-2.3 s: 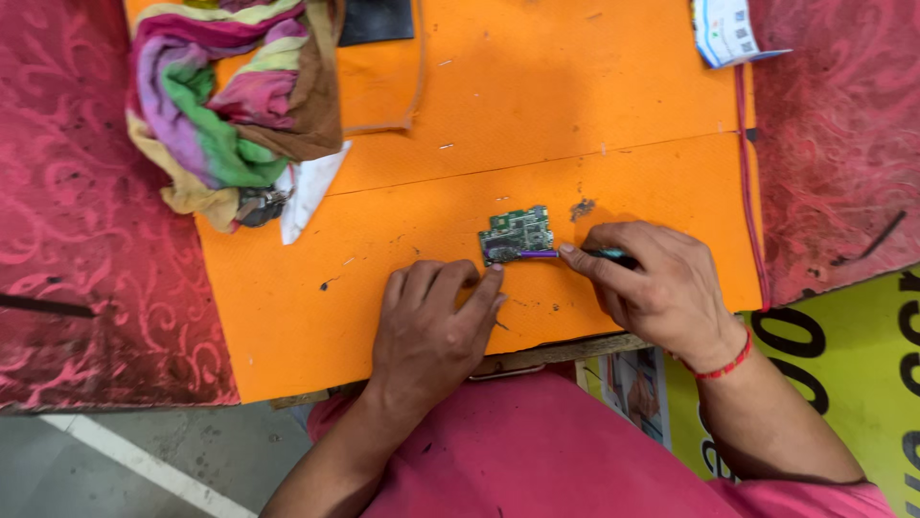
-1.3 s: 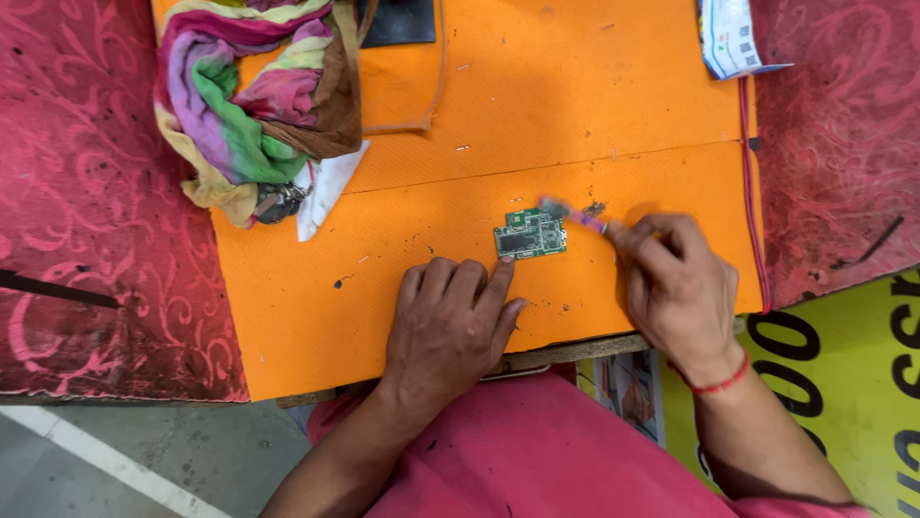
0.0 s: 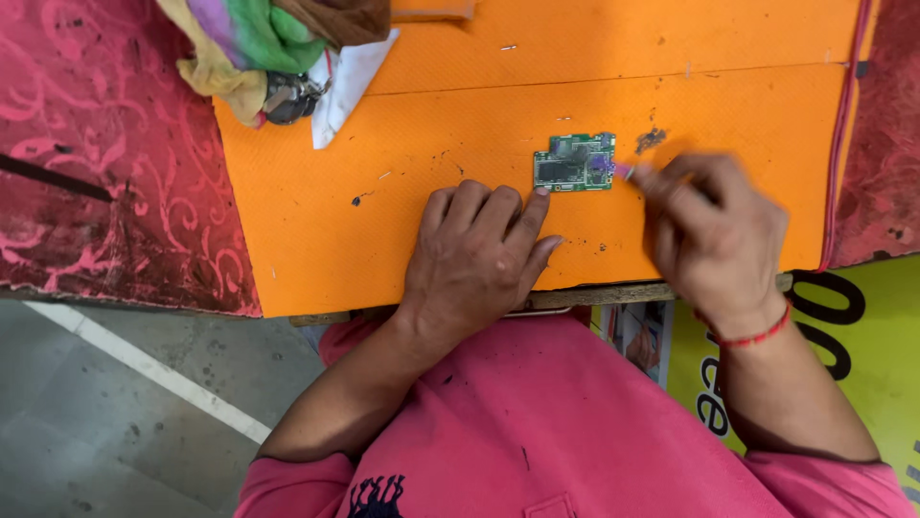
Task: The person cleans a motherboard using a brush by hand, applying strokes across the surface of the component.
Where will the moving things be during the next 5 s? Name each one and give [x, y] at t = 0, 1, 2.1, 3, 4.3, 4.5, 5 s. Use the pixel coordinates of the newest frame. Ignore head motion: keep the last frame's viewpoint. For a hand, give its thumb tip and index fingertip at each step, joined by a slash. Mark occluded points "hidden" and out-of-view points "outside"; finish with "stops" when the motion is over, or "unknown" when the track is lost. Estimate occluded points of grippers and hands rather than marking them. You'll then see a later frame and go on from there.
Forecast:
purple and teal toothbrush: [647, 178] [646, 199] [674, 177] [650, 188] [650, 185] [666, 173] [643, 196]
right hand: [655, 189]/[635, 173] [641, 218]/[622, 193] [686, 194]/[668, 171] [650, 213]/[629, 181] [661, 206]/[633, 171] [668, 185]/[653, 164] [647, 216]/[622, 178]

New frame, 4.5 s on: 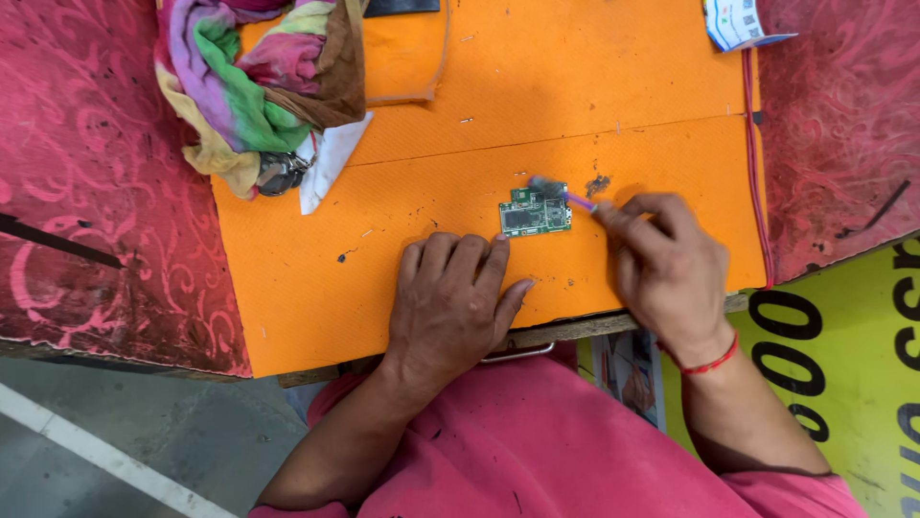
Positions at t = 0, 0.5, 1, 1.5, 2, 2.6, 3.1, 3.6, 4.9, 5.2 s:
small green circuit board: [535, 211] [533, 212] [543, 214] [554, 223] [550, 213] [546, 233] [524, 223] stops
purple and teal toothbrush: [611, 214] [595, 235] [601, 251] [602, 254] [608, 260] [631, 224] [605, 224] [582, 245] [605, 219] [592, 136]
left hand: [527, 287]/[501, 242] [524, 288]/[498, 244] [532, 288]/[505, 240] [529, 287]/[520, 208] [530, 287]/[525, 253] [538, 265]/[522, 226] [500, 291]/[502, 263] [520, 295]/[501, 246] [524, 299]/[497, 250] [522, 284]/[494, 241]
right hand: [616, 224]/[599, 208] [602, 252]/[574, 221] [611, 267]/[586, 243] [603, 273]/[583, 247] [620, 278]/[599, 255] [632, 232]/[627, 219] [619, 242]/[587, 212] [603, 264]/[558, 238] [611, 224]/[592, 214] [617, 154]/[609, 141]

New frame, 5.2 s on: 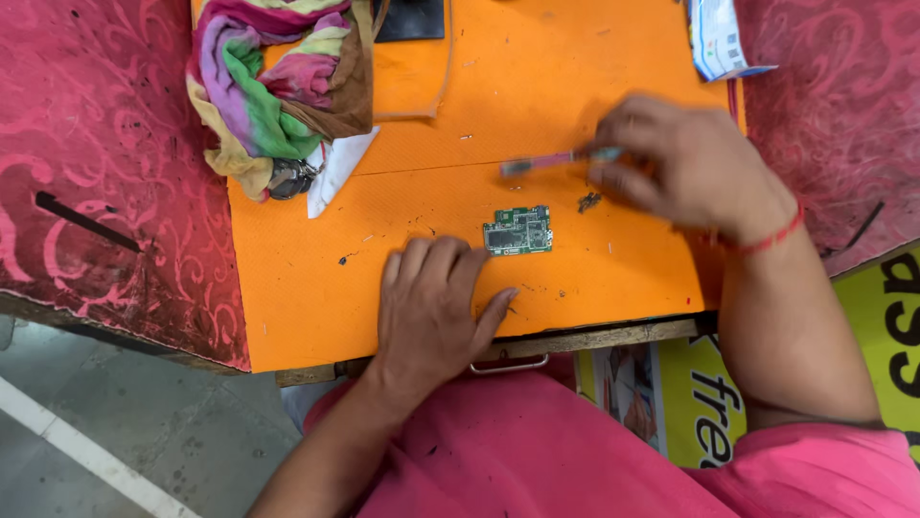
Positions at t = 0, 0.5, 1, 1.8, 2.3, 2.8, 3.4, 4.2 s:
small green circuit board: [519, 232] [508, 208] [489, 195] [505, 196] [506, 203] [500, 207] stops
purple and teal toothbrush: [578, 155] [587, 100] [554, 177] [546, 150] [547, 162] [560, 157] [558, 169] [546, 171]
left hand: [512, 294]/[485, 251] [494, 235]/[511, 184] [495, 221]/[465, 157] [488, 237]/[472, 179] [485, 240]/[467, 185] [491, 244]/[461, 194] [485, 246]/[463, 194] [483, 252]/[467, 195]
right hand: [602, 172]/[594, 160] [598, 105]/[590, 91] [577, 172]/[564, 170] [555, 175]/[542, 169] [552, 174]/[543, 171] [566, 159]/[562, 155] [576, 183]/[575, 181] [556, 184]/[543, 187]

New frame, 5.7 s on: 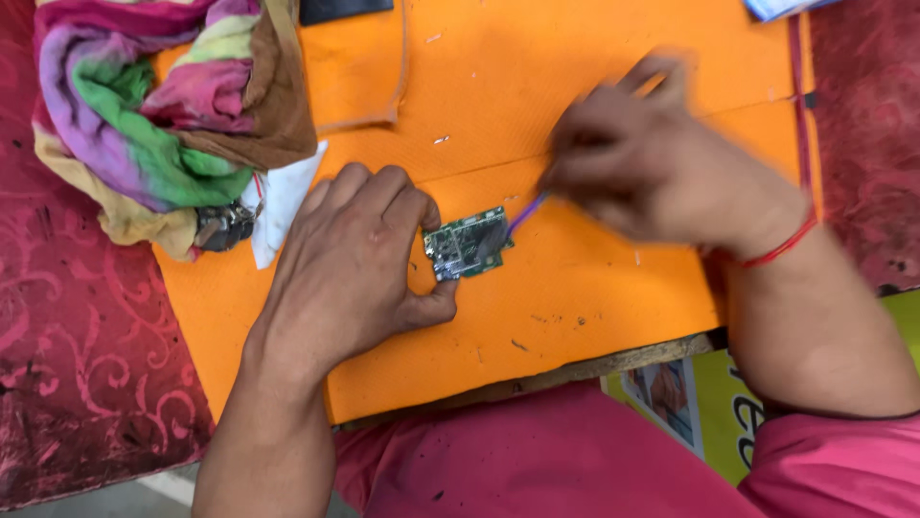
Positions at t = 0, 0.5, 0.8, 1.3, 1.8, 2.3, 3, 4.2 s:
small green circuit board: [469, 245] [471, 229] [476, 229] [477, 234] [459, 213] [467, 225] [467, 234] [475, 231]
purple and teal toothbrush: [553, 186] [543, 175] [556, 156] [564, 157] [557, 165] [575, 161] [558, 166] [559, 155]
left hand: [443, 285]/[425, 220] [459, 281]/[423, 223] [463, 294]/[423, 230] [470, 294]/[425, 232] [450, 268]/[405, 221] [459, 267]/[423, 216] [468, 272]/[433, 219] [471, 288]/[437, 209]
right hand: [575, 198]/[555, 195] [559, 191]/[538, 193] [571, 184]/[540, 179] [568, 171]/[549, 163] [550, 205]/[483, 202] [574, 198]/[509, 198] [556, 199]/[501, 200] [546, 200]/[501, 201]

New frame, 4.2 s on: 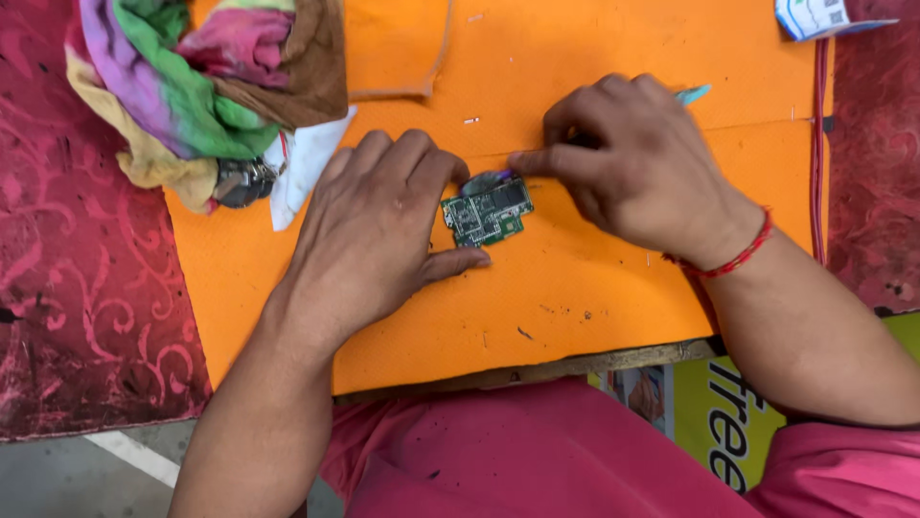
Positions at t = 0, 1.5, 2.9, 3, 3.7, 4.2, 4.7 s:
small green circuit board: [487, 211] [477, 214] [482, 220] stops
purple and teal toothbrush: [578, 144] [557, 173] [584, 181] [599, 162] [560, 192] [555, 167] [574, 168]
left hand: [478, 268]/[453, 186] [472, 267]/[455, 184] [463, 264]/[461, 195] [461, 262]/[460, 193] [470, 272]/[434, 208] [467, 274]/[430, 207] [474, 280]/[430, 217]
right hand: [559, 188]/[517, 184] [541, 191]/[499, 196] [601, 192]/[566, 191] [597, 203]/[556, 200] [531, 227]/[491, 227] [524, 215]/[492, 203] [553, 209]/[518, 202]

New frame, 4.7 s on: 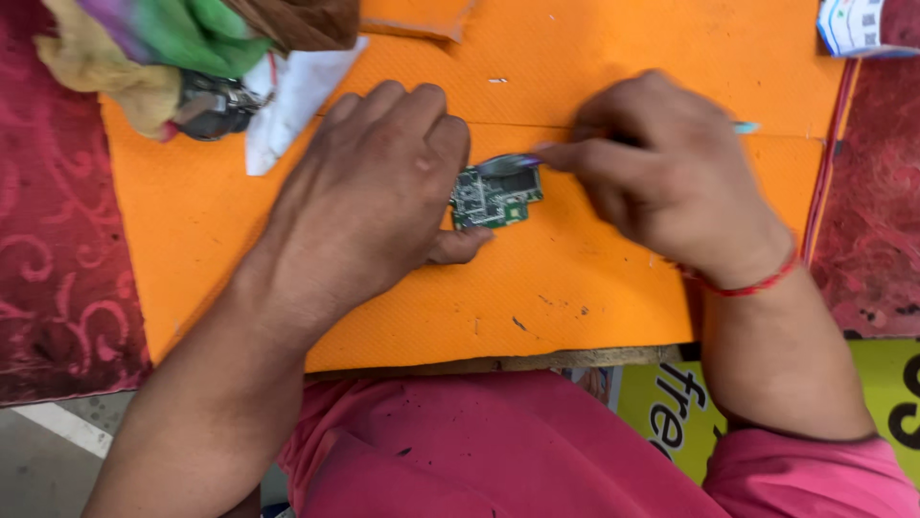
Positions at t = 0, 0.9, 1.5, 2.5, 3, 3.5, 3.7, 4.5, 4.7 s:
small green circuit board: [494, 194] [481, 199] [490, 206] [492, 208] [496, 210] [496, 208] [486, 208] [501, 208] [483, 211]
purple and teal toothbrush: [609, 148] [557, 195] [580, 177] [580, 181] [583, 180] [581, 178] [564, 204] [589, 166] [568, 203]
right hand: [575, 189]/[543, 175] [548, 210]/[508, 197] [565, 212]/[524, 193] [537, 213]/[505, 201] [547, 210]/[515, 200] [548, 210]/[515, 200] [542, 215]/[507, 208] [550, 208]/[513, 195] [562, 219]/[517, 207]

